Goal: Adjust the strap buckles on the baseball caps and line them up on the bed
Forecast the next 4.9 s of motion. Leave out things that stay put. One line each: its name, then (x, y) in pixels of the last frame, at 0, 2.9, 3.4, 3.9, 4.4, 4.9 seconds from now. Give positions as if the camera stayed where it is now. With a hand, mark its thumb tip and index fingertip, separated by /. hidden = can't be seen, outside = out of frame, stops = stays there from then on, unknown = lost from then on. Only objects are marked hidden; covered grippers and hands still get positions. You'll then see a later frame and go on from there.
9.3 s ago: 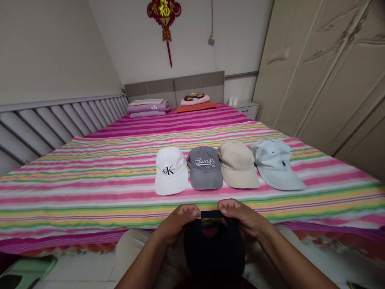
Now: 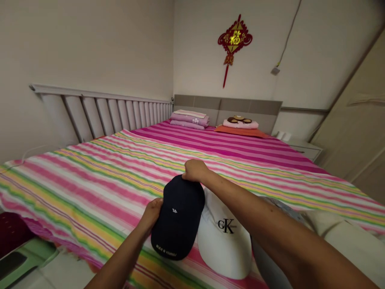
white CK baseball cap: (224, 233) (224, 233) (227, 224) stops
gray Always baseball cap: (280, 210) (280, 210) (291, 248) (285, 244) (290, 248) (292, 249)
left hand: (166, 197)/(167, 205) (232, 288)/(226, 285) (214, 255)/(210, 263) (217, 254)/(213, 256) (222, 253)/(216, 254) (212, 253)/(205, 263)

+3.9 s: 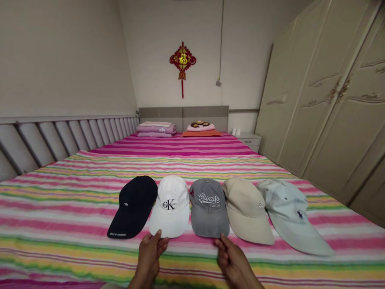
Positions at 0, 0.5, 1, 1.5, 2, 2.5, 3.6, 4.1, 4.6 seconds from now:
left hand: (162, 230)/(158, 233) (166, 228)/(161, 230) (155, 230)/(152, 239) (131, 230)/(127, 232) (134, 233)/(130, 234) (136, 231)/(132, 233) unknown
right hand: (218, 228)/(222, 238) (217, 234)/(224, 240) (223, 236)/(225, 241) (234, 244)/(233, 245) stops

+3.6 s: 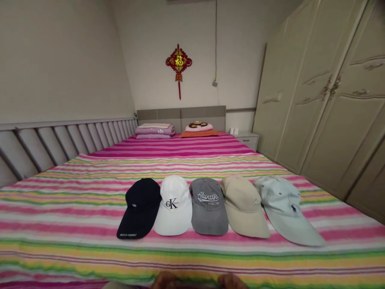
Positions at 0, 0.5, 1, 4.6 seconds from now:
dark navy baseball cap: (140, 207) (140, 207) (140, 207) (182, 225)

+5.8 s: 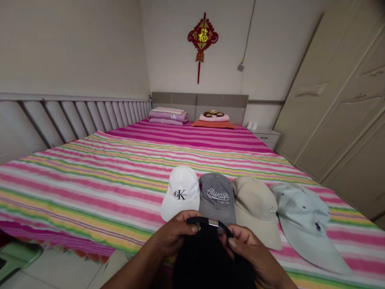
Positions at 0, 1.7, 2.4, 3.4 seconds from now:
dark navy baseball cap: (209, 257) (184, 239) (134, 188) (131, 209)
white CK baseball cap: (181, 193) (181, 193) (181, 193) (207, 225)
left hand: (200, 228)/(204, 223) (156, 227)/(157, 219) (128, 185)/(126, 183) (175, 241)/(183, 232)
right hand: (229, 238)/(223, 242) (223, 207)/(220, 205) (209, 237)/(208, 245) (234, 220)/(226, 207)

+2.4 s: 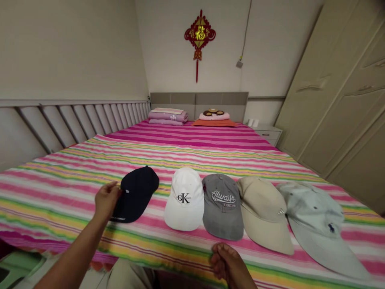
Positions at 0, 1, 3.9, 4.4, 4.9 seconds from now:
dark navy baseball cap: (136, 193) (134, 217) stops
white CK baseball cap: (185, 199) (216, 236) (134, 189) stops
gray Always baseball cap: (222, 206) (222, 206) (222, 206) (217, 206) (204, 244)
left hand: (129, 190)/(127, 188) (180, 250)/(188, 239) unknown
right hand: (217, 243)/(215, 251) (243, 226)/(233, 211) (242, 238)/(241, 244) (231, 231)/(234, 232) unknown

